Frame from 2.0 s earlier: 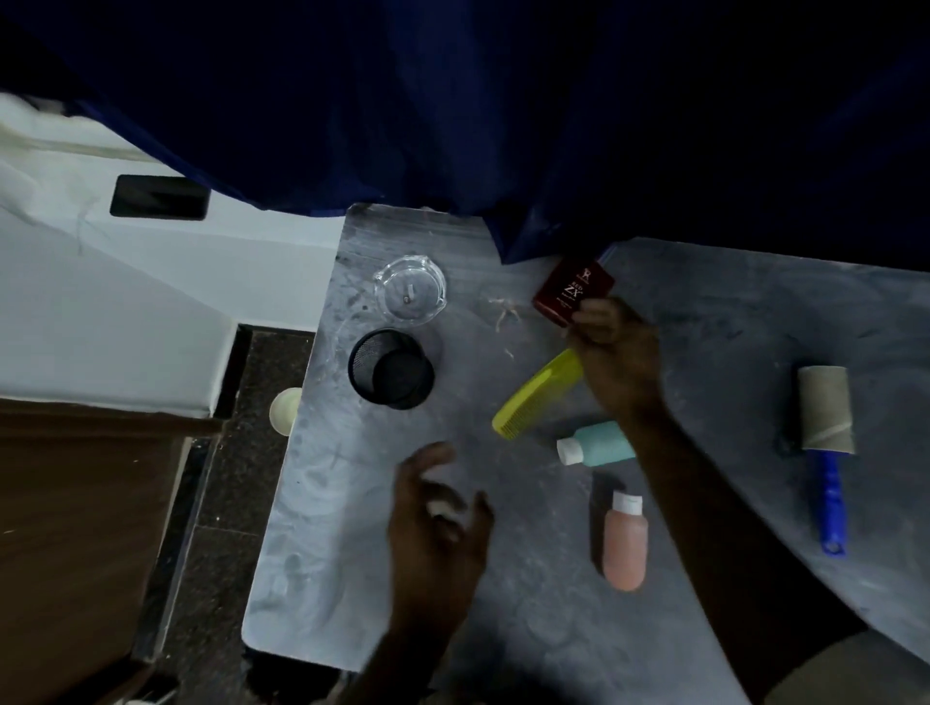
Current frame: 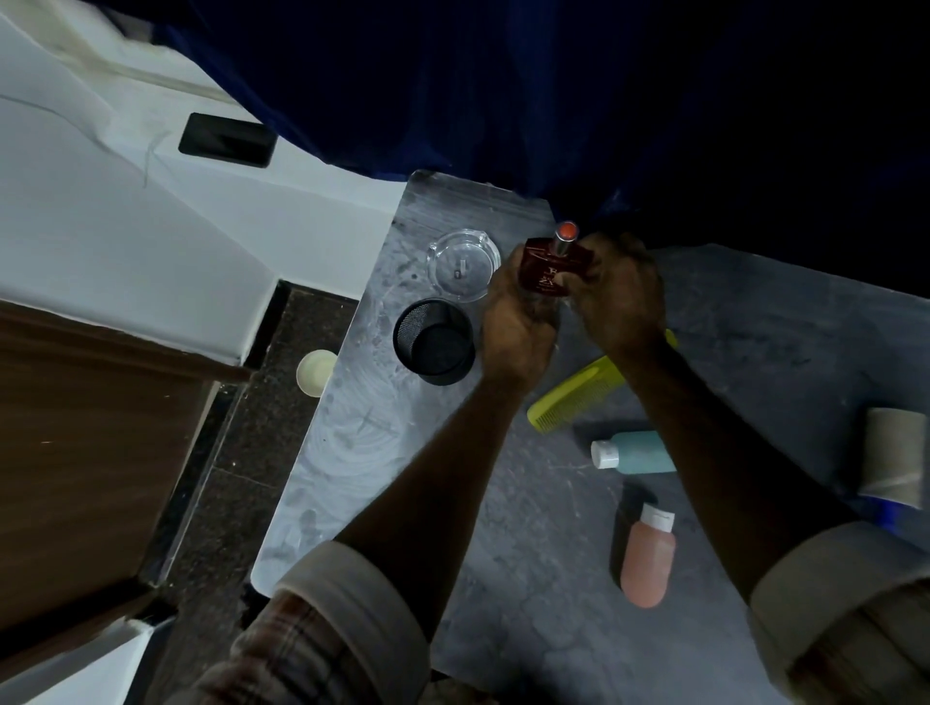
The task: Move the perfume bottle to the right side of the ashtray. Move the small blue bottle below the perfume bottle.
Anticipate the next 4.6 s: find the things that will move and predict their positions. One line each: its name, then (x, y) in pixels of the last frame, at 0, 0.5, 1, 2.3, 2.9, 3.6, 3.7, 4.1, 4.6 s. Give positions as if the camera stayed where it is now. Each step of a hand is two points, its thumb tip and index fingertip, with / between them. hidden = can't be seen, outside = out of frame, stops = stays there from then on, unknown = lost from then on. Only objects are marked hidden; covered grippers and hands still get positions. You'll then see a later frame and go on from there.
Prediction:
small blue bottle: (636, 452) (636, 452) (636, 452) (732, 447) (609, 348) (542, 310) (536, 313) stops
yellow comb: (596, 381) (596, 381) (596, 381) (660, 435) (659, 453) stops
right hand: (562, 279)/(577, 252) (560, 282)/(575, 261) (603, 298)/(617, 270) (734, 465)/(754, 453) (615, 360)/(618, 335) (547, 328)/(541, 288) (542, 327)/(535, 289) (545, 327)/(546, 285) (548, 336)/(555, 280)

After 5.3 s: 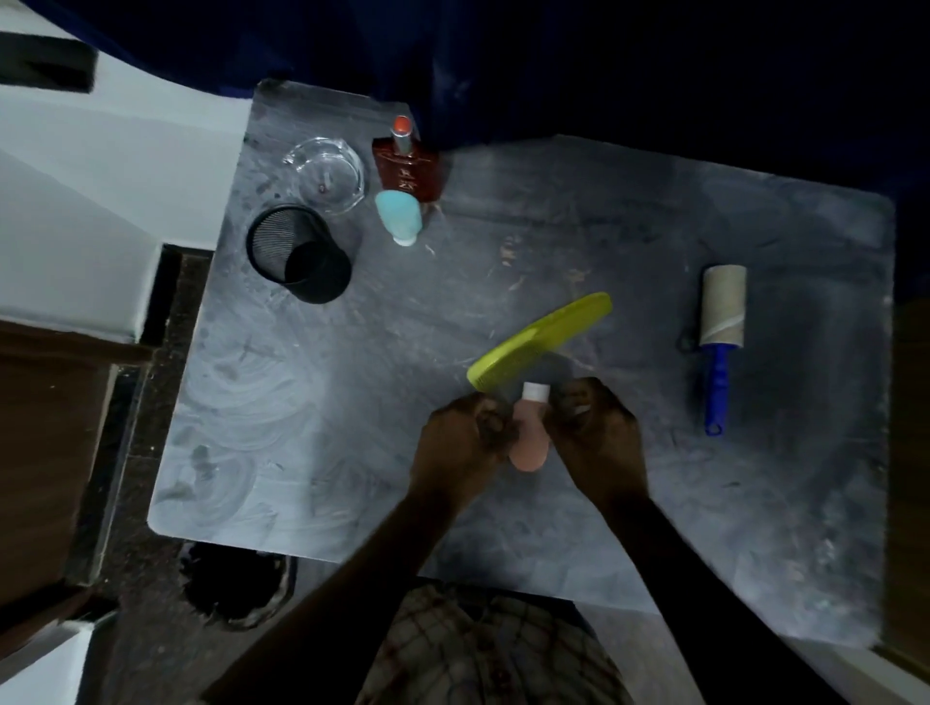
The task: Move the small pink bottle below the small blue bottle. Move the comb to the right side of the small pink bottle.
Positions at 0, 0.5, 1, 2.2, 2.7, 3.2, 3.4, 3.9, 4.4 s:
small pink bottle: (529, 430) (489, 358) (410, 272) (391, 271) stops
yellow comb: (539, 340) (539, 340) (539, 340) (539, 340) (539, 340) (539, 340) (539, 340) (547, 332) (578, 305)
left hand: (517, 420)/(505, 418) (449, 356)/(465, 348) (393, 296)/(382, 276) (397, 300)/(363, 264) (393, 299)/(356, 265) (385, 320)/(354, 285) (407, 359)/(401, 333) (522, 368)/(505, 338) (554, 310)/(548, 299)
right hand: (547, 413)/(561, 399) (508, 357)/(508, 337) (398, 300)/(418, 256) (398, 283)/(402, 256) (393, 286)/(396, 259) (423, 294)/(422, 252) (484, 312)/(484, 273) (584, 352)/(580, 330) (606, 325)/(608, 292)

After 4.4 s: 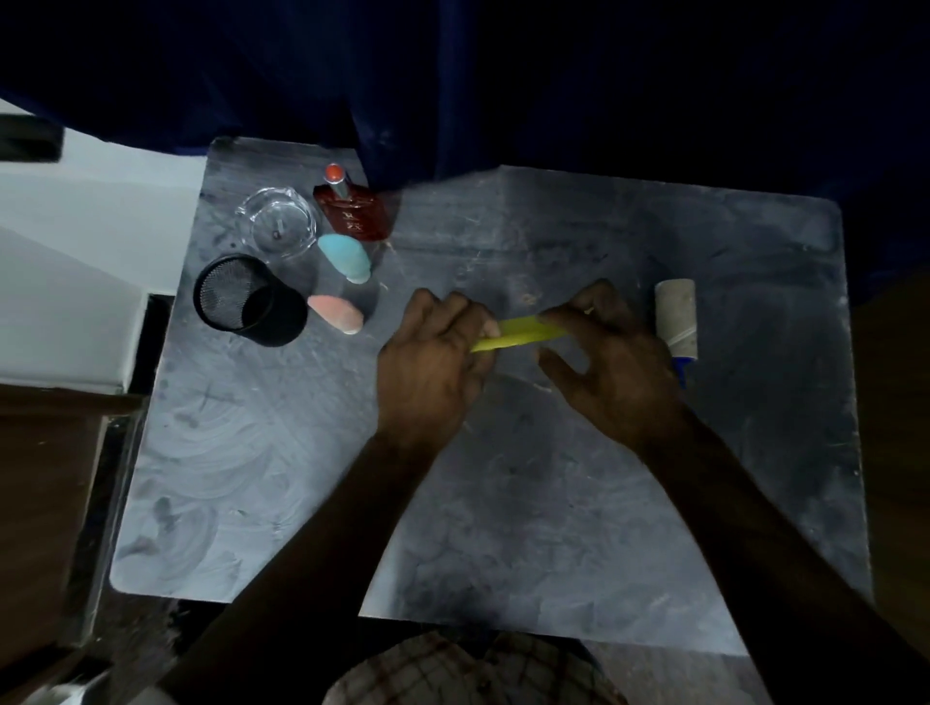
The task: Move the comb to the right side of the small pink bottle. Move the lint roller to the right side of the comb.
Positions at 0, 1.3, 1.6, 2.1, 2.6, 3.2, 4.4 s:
yellow comb: (514, 333) (415, 293) (412, 292) (411, 287) stops
left hand: (491, 339)/(486, 328) (426, 355)/(390, 324) (423, 358)/(389, 322) (417, 350)/(388, 318) (407, 360)/(385, 322) (416, 361)/(384, 316) (646, 416)/(641, 397)
right hand: (543, 351)/(545, 317) (425, 285)/(437, 262) (425, 277)/(428, 225) (421, 267)/(424, 215) (417, 270)/(423, 216) (417, 260)/(425, 208) (673, 383)/(673, 382)

